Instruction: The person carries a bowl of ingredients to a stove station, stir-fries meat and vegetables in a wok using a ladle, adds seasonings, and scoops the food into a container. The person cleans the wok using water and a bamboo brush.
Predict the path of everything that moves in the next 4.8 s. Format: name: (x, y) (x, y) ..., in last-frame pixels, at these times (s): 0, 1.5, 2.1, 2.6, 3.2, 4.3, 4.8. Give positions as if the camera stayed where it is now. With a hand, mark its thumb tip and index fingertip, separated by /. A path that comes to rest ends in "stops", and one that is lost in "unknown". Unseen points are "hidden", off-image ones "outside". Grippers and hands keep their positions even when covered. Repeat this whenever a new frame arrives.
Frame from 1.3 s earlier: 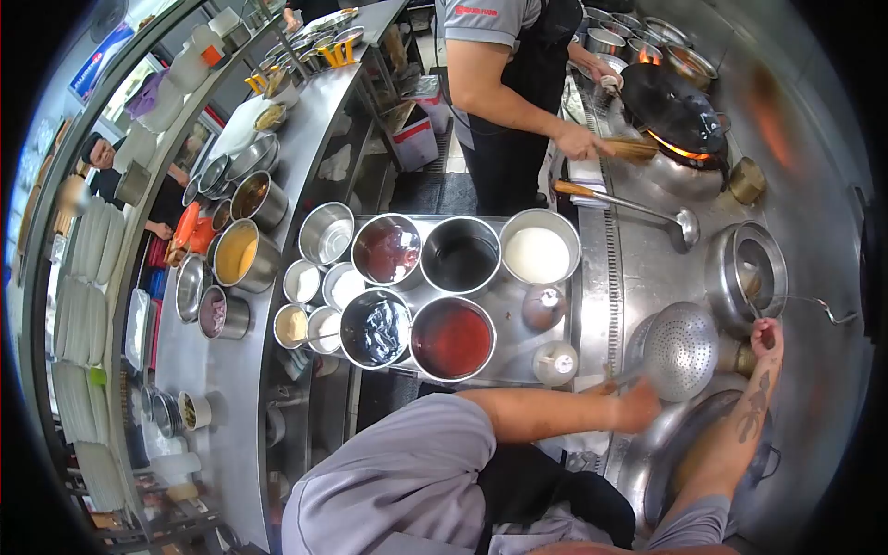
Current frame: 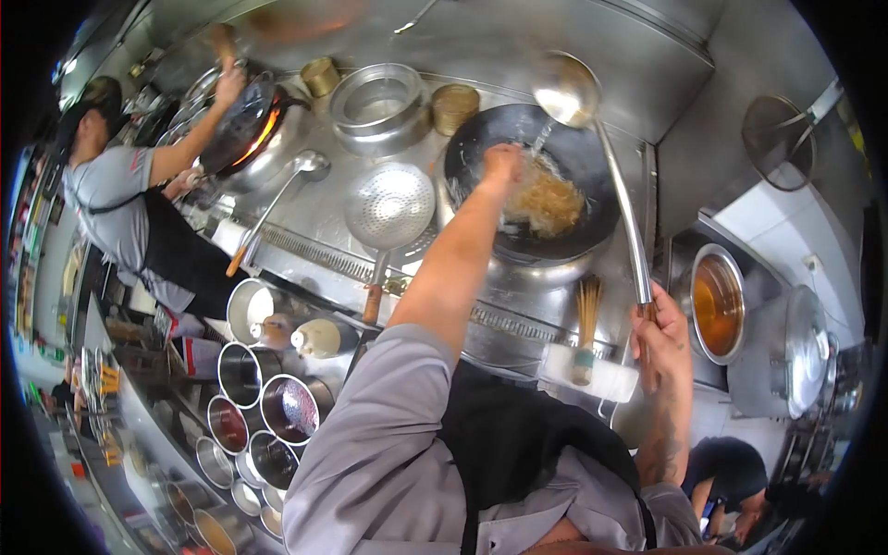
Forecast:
long steel ladle with wooden grip: (619, 187) (442, 224) (475, 227) (485, 220) (471, 209) (470, 209) (463, 217)
bamboo wok brush: (586, 327) (646, 267) (539, 207) (546, 203) (559, 201) (573, 210) (571, 204)
left hand: (521, 146)/(520, 148) (404, 258)/(407, 251) (407, 257)/(411, 240) (416, 248)/(418, 235) (395, 237)/(417, 214) (392, 207)/(404, 197) (375, 235)/(390, 215)
right hand: (636, 320)/(639, 280) (648, 312)/(637, 292) (570, 230)/(570, 222) (569, 231)/(574, 222) (577, 223)/(586, 215) (600, 234)/(605, 222) (597, 228)/(605, 213)

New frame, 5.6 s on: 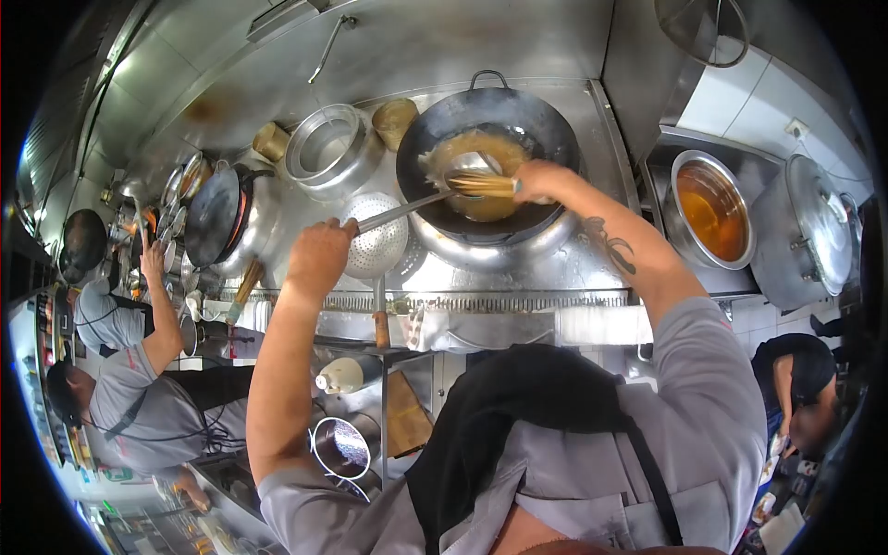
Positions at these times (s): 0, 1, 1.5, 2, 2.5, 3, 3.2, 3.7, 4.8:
long steel ladle with wooden grip: (405, 210) (426, 227) (433, 217) (583, 206) (619, 270) stops
bamboo wok brush: (494, 186) (497, 146) (571, 161) (678, 168) (662, 197) (513, 183) (477, 179) (447, 197) (539, 175)
left hand: (341, 242)/(346, 231) (366, 289)/(357, 291) (419, 313)/(413, 315) (562, 279)/(555, 264) (610, 297)/(609, 299) (441, 374)/(450, 369) (422, 433)/(432, 437) (442, 473)/(448, 476) (448, 473)/(451, 475)
right hand: (522, 198)/(525, 187) (528, 160)/(531, 147) (602, 182)/(604, 162) (690, 208)/(681, 206) (680, 231)/(670, 235) (547, 184)/(543, 167) (506, 180)/(509, 170) (472, 188)/(474, 177) (570, 188)/(572, 178)

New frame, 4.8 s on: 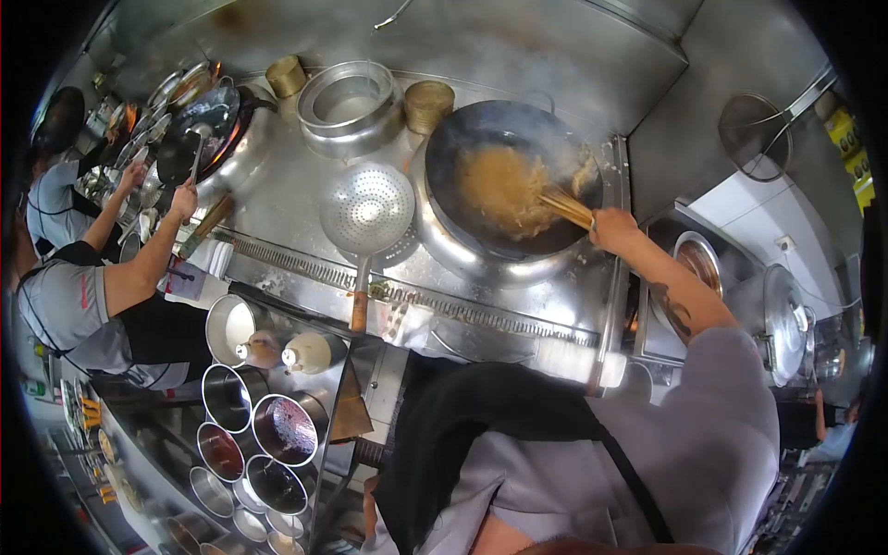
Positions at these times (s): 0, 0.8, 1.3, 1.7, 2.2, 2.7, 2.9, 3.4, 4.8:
bamboo wok brush: (572, 210) (529, 169) (498, 193) (504, 200) (544, 190) (585, 207) (596, 194) (488, 166) (541, 212)
left hand: (383, 472)/(385, 475) (393, 477)/(388, 474) (389, 478)/(387, 477) (384, 472)/(385, 472) (380, 465)/(385, 469) (377, 491)/(381, 494) (376, 474)/(380, 478) (376, 470)/(380, 473) (375, 458)/(377, 459)
right hand: (596, 232)/(600, 223) (540, 188)/(545, 183) (522, 212)/(528, 200) (525, 218)/(533, 209) (562, 209)/(569, 202) (605, 235)/(612, 219) (612, 222)/(619, 204) (505, 185)/(515, 181) (564, 224)/(571, 219)

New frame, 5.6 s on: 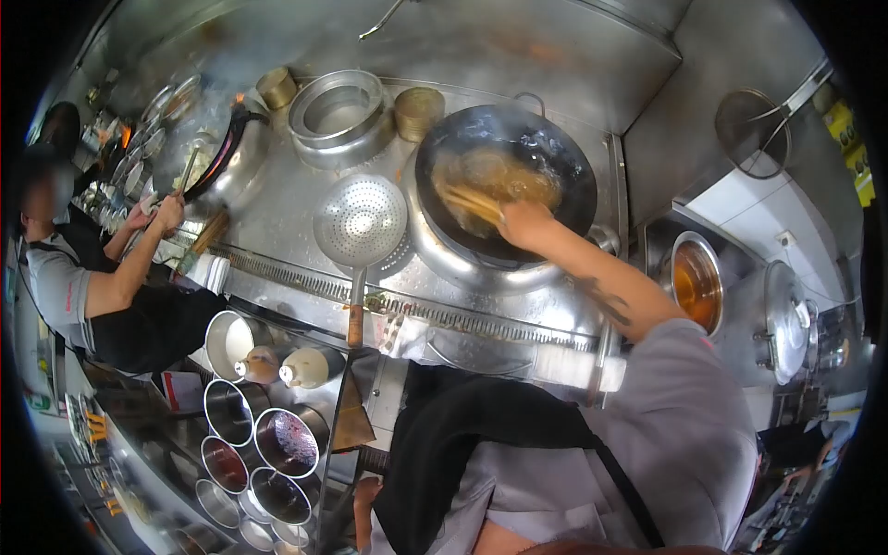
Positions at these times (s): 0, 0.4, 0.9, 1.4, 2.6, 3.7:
bamboo wok brush: (481, 207) (513, 198) (540, 185) (517, 189) (535, 198) (531, 198)
right hand: (505, 223)/(512, 216) (532, 209)/(541, 204) (552, 197)/(561, 193) (524, 199)/(532, 193) (555, 210)/(561, 200) (547, 218)/(554, 213)

